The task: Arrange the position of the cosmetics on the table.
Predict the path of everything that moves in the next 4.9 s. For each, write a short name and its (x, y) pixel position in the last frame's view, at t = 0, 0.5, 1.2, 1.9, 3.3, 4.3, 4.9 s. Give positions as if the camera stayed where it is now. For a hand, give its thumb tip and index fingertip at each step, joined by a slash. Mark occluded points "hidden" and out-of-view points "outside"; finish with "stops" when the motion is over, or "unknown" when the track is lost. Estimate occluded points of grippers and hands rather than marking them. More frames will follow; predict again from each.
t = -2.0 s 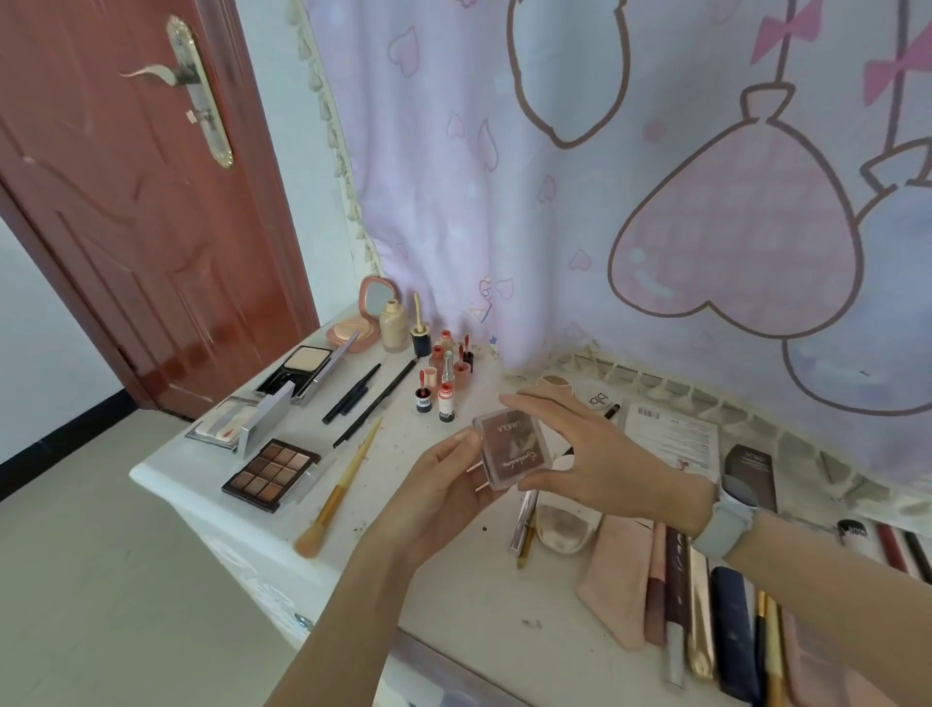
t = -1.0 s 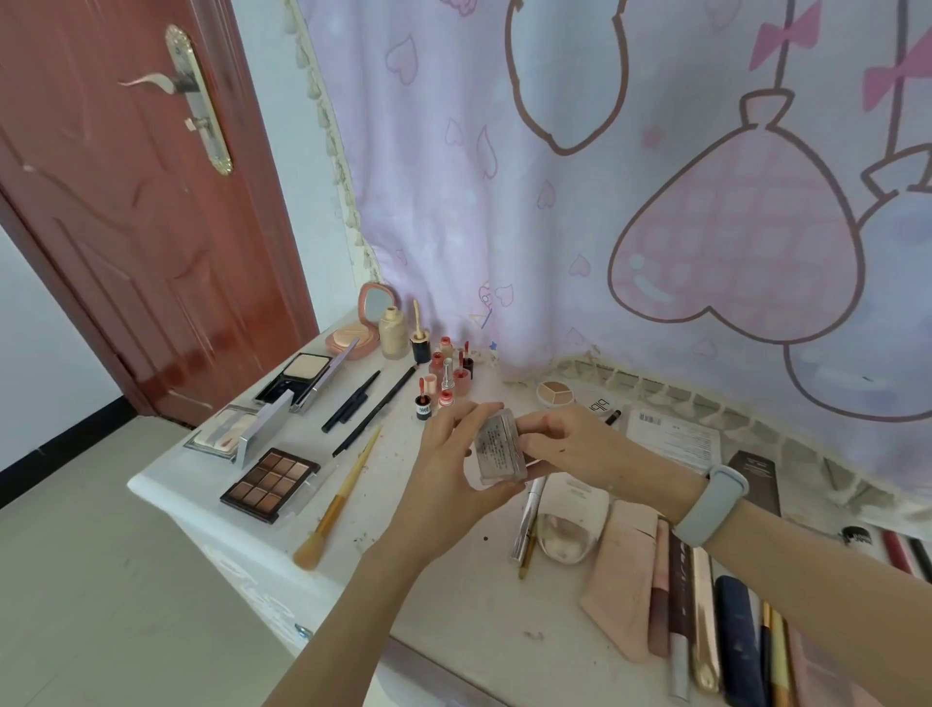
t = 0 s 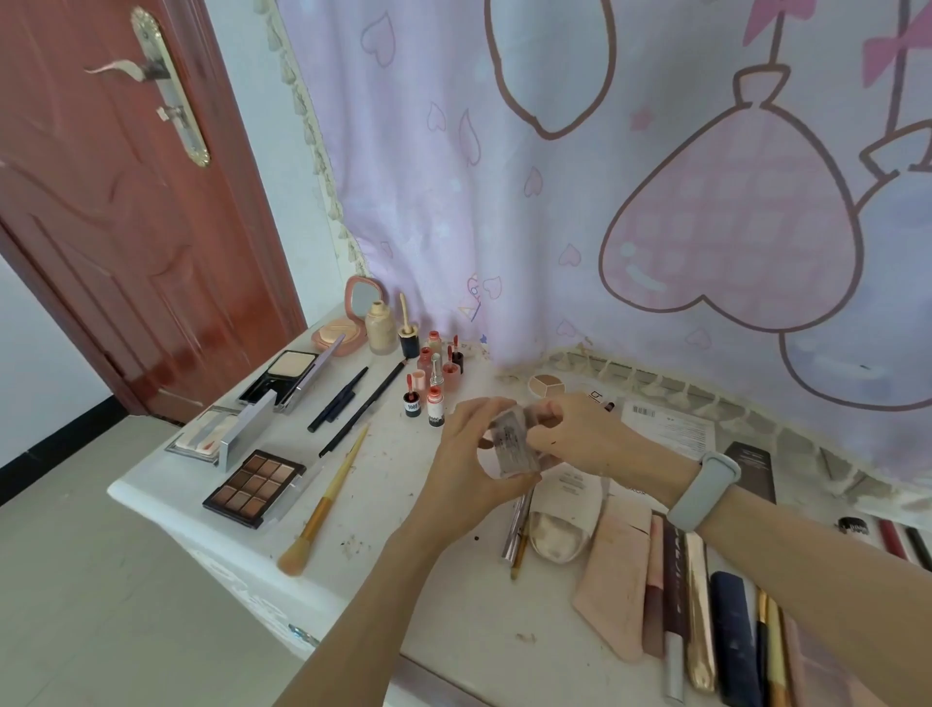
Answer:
small four-color eyeshadow palette with clear lid: (508, 443) (510, 421) (490, 418) stops
silver mascara tube: (514, 536) (514, 536) (514, 536) (511, 534) (462, 471) (451, 491) (403, 457)
mascara wand with silver handle: (526, 499) (526, 499) (526, 499) (520, 503) (482, 463) (498, 470) (537, 396)
left hand: (538, 471)/(522, 403) (501, 434)/(470, 404) (501, 479)/(507, 450) (477, 493)/(486, 483) (437, 474)/(459, 501) (428, 485)/(443, 503) (401, 471)/(410, 478)
right hand: (530, 435)/(505, 430) (579, 411)/(569, 393) (569, 415)/(571, 395) (510, 470)/(498, 458) (500, 425)/(480, 434) (497, 459)/(502, 451) (542, 406)/(536, 396)

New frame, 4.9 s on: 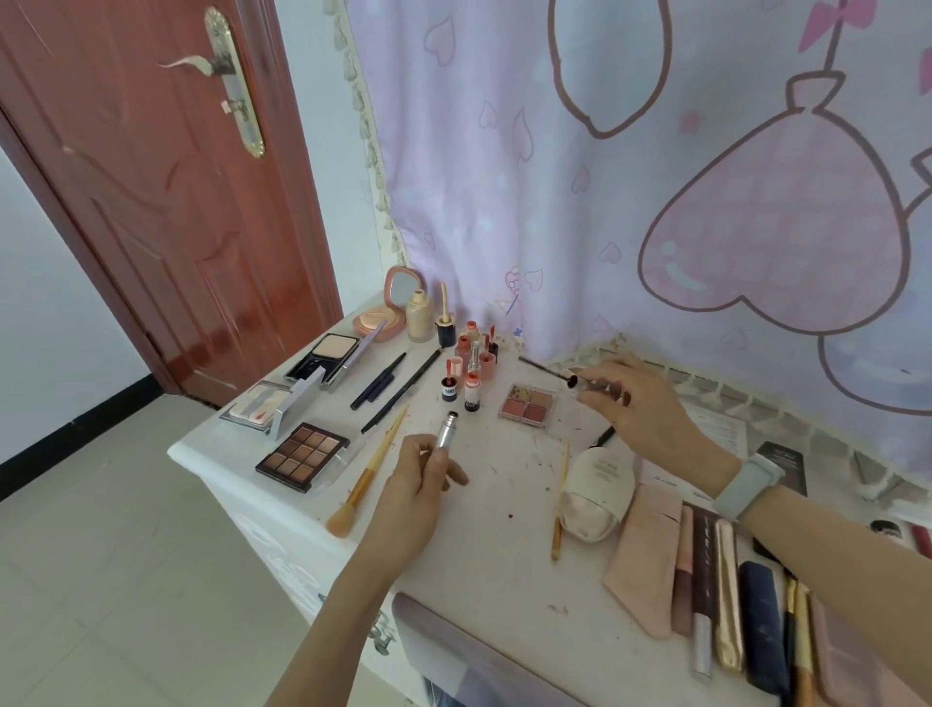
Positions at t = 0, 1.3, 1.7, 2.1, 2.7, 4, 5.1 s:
silver mascara tube: (446, 433) (438, 382) stops
mascara wand with silver handle: (578, 382) (473, 404) stops
thin yellow makeup brush: (561, 503) (561, 503) (561, 503) (561, 503) (528, 493) (375, 459) (375, 459)
black cosmetic pencil: (606, 436) (606, 436) (606, 436) (606, 436) (606, 436) (606, 436) (626, 379)
left hand: (442, 447)/(451, 454) (441, 396)/(436, 380) (448, 439)/(440, 408) (464, 466)/(463, 441) (452, 476)/(457, 455) (405, 506)/(413, 488) (507, 493)/(505, 471)
right hand: (578, 395)/(572, 385) (468, 411)/(471, 413) (525, 450)/(509, 449) (544, 507)/(525, 499) (540, 518)/(501, 501) (478, 446)/(465, 442) (669, 347)/(658, 348)

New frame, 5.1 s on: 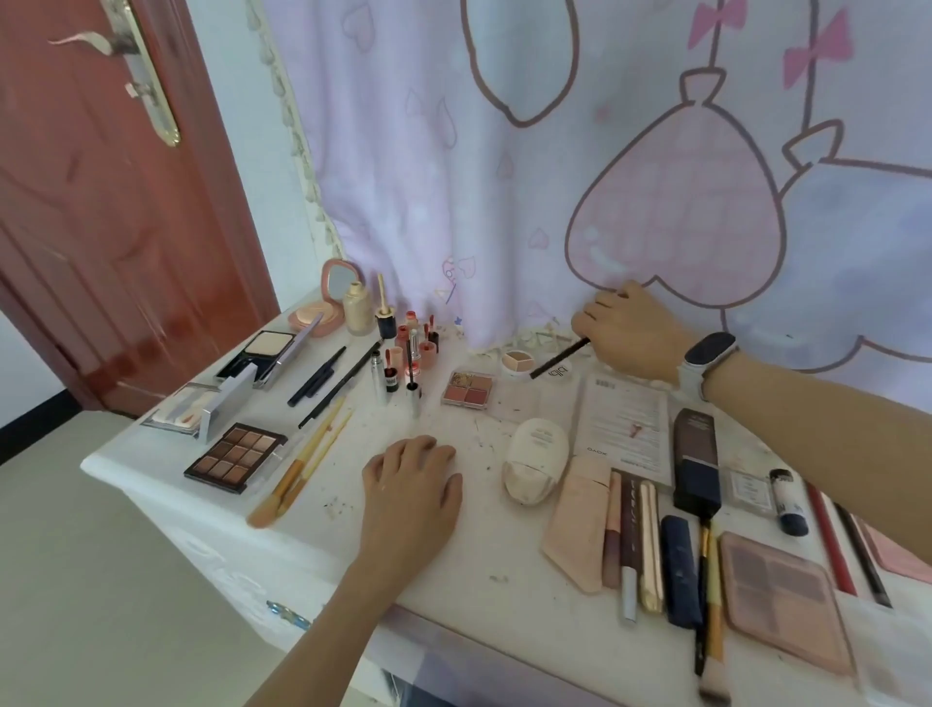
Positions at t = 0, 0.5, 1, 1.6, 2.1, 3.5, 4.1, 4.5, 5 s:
black cosmetic pencil: (559, 357) (475, 336) (382, 417) (338, 417) (311, 336) (331, 384) stops
left hand: (451, 475)/(448, 454) (417, 437)/(417, 414) (340, 458)/(352, 448) (342, 412)/(341, 445) (290, 348)/(315, 349) (129, 409)/(121, 388) (154, 457)/(143, 439) (197, 380)/(201, 357) (451, 451)/(452, 427)
right hand: (596, 325)/(587, 326) (461, 343)/(461, 341) (416, 369)/(414, 367) (360, 382)/(345, 382) (448, 286)/(440, 276) (337, 341)/(330, 347) (327, 317)/(323, 318) (378, 237)/(364, 247) (513, 458)/(501, 403)

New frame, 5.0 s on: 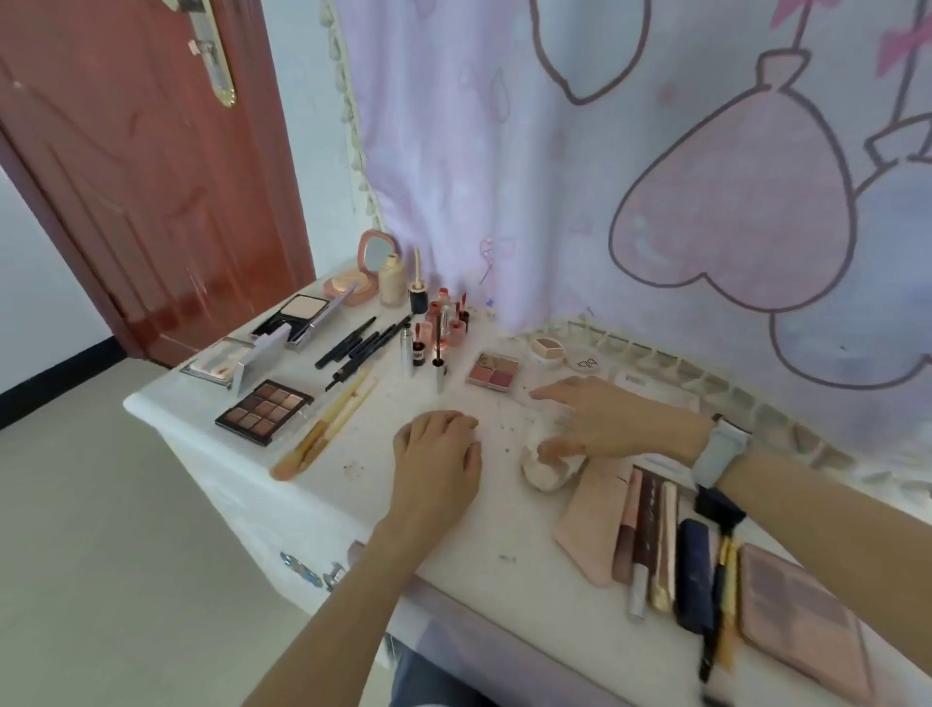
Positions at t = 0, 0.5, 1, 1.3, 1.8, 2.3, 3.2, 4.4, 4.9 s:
white oval bottle: (552, 445) (552, 431) (522, 428) (520, 434) (539, 443) (544, 449) (560, 409) (526, 400) (526, 404)
shiny rounded bottle cap: (545, 472) (513, 444) (471, 433) (470, 429) (489, 442) (487, 448) (482, 432) (499, 418) (494, 414)
left hand: (473, 432)/(476, 409) (522, 454)/(503, 401) (479, 431)/(475, 448) (490, 423)/(469, 374) (500, 441)/(486, 382) (496, 451)/(501, 418) (486, 444)/(480, 423) (487, 433)/(496, 401) (480, 445)/(475, 402)
right hand: (534, 446)/(526, 391) (533, 392)/(530, 395) (515, 397)/(503, 383) (510, 438)/(495, 397) (533, 432)/(517, 403) (537, 442)/(519, 407) (561, 408)/(570, 385) (512, 421)/(531, 384) (563, 440)/(554, 418)

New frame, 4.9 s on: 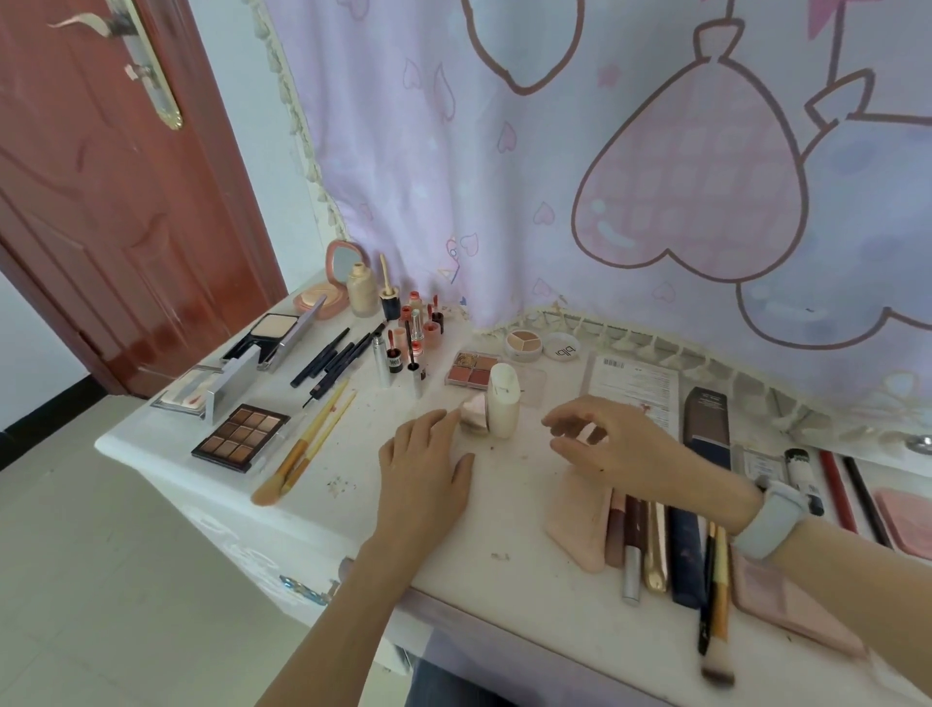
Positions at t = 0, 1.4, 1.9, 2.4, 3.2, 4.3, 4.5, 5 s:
peach cosmetic tube: (580, 516) (543, 460) (529, 488) (481, 475) (476, 468) (489, 481) stops
peach tube cap: (575, 551) (479, 479) (372, 478) (440, 499) (452, 496) (472, 481) (465, 485) (465, 485)
lip gloss wand with mauve handle: (615, 538) (615, 538) (615, 538) (615, 538) (615, 538) (615, 538) (615, 538) (582, 492)
left hand: (464, 448)/(455, 405) (515, 492)/(489, 439) (351, 435)/(391, 483) (458, 512)/(441, 468) (463, 509)/(449, 470) (460, 491)/(442, 468) (487, 517)/(474, 493) (542, 564)/(542, 540)
right hand: (544, 434)/(533, 413) (573, 422)/(573, 433) (545, 455)/(556, 447) (507, 466)/(516, 475) (506, 488)/(493, 459) (543, 475)/(520, 454) (581, 513)/(565, 495) (581, 541)/(579, 530)

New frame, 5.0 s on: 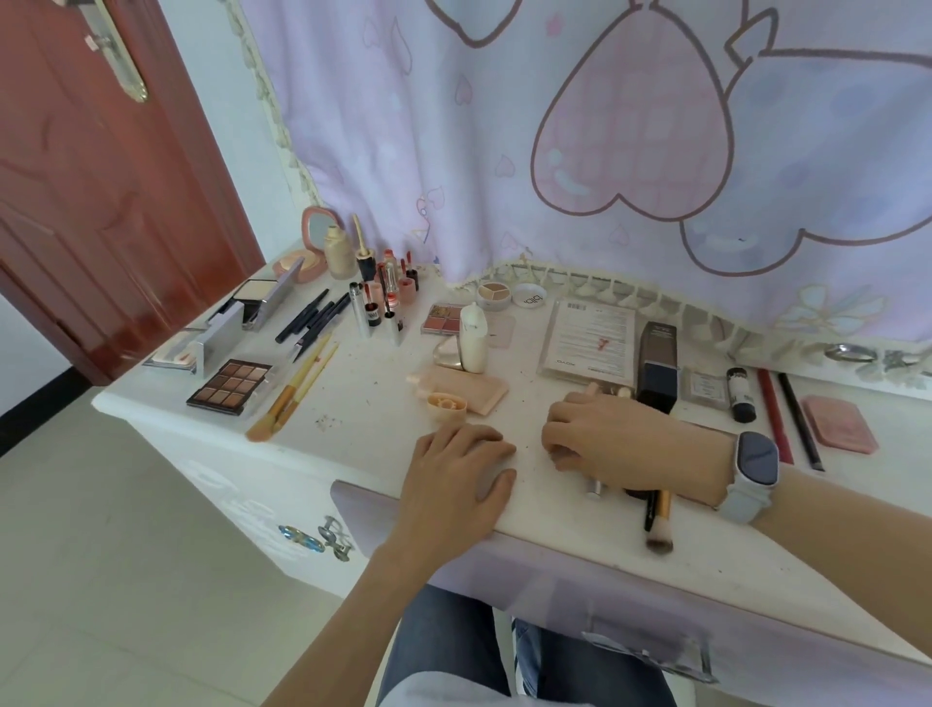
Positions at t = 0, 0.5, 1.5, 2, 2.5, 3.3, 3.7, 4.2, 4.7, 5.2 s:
pink lip gloss tube: (591, 391) (478, 389) (364, 394) (375, 402) (372, 402) (346, 331) stops
lip gloss wand with mauve handle: (546, 414) (507, 361) (416, 378) (431, 381) (433, 383) (404, 314) (390, 332) (393, 338) stops
left hand: (510, 468)/(511, 452) (485, 404)/(497, 383) (358, 399)/(383, 403) (363, 403)/(388, 410) (362, 398)/(385, 411) (354, 335)/(358, 335) (360, 335)/(358, 327) (356, 341)/(355, 330) (363, 361)/(341, 331) (476, 422)/(478, 399)
right hand: (544, 450)/(544, 443) (522, 332)/(506, 346) (424, 347)/(400, 359) (430, 341)/(417, 371) (436, 371)/(407, 377) (394, 321)/(393, 325) (390, 329)/(396, 342) (390, 341)/(395, 347) (403, 337)/(415, 324) (519, 391)/(505, 384)

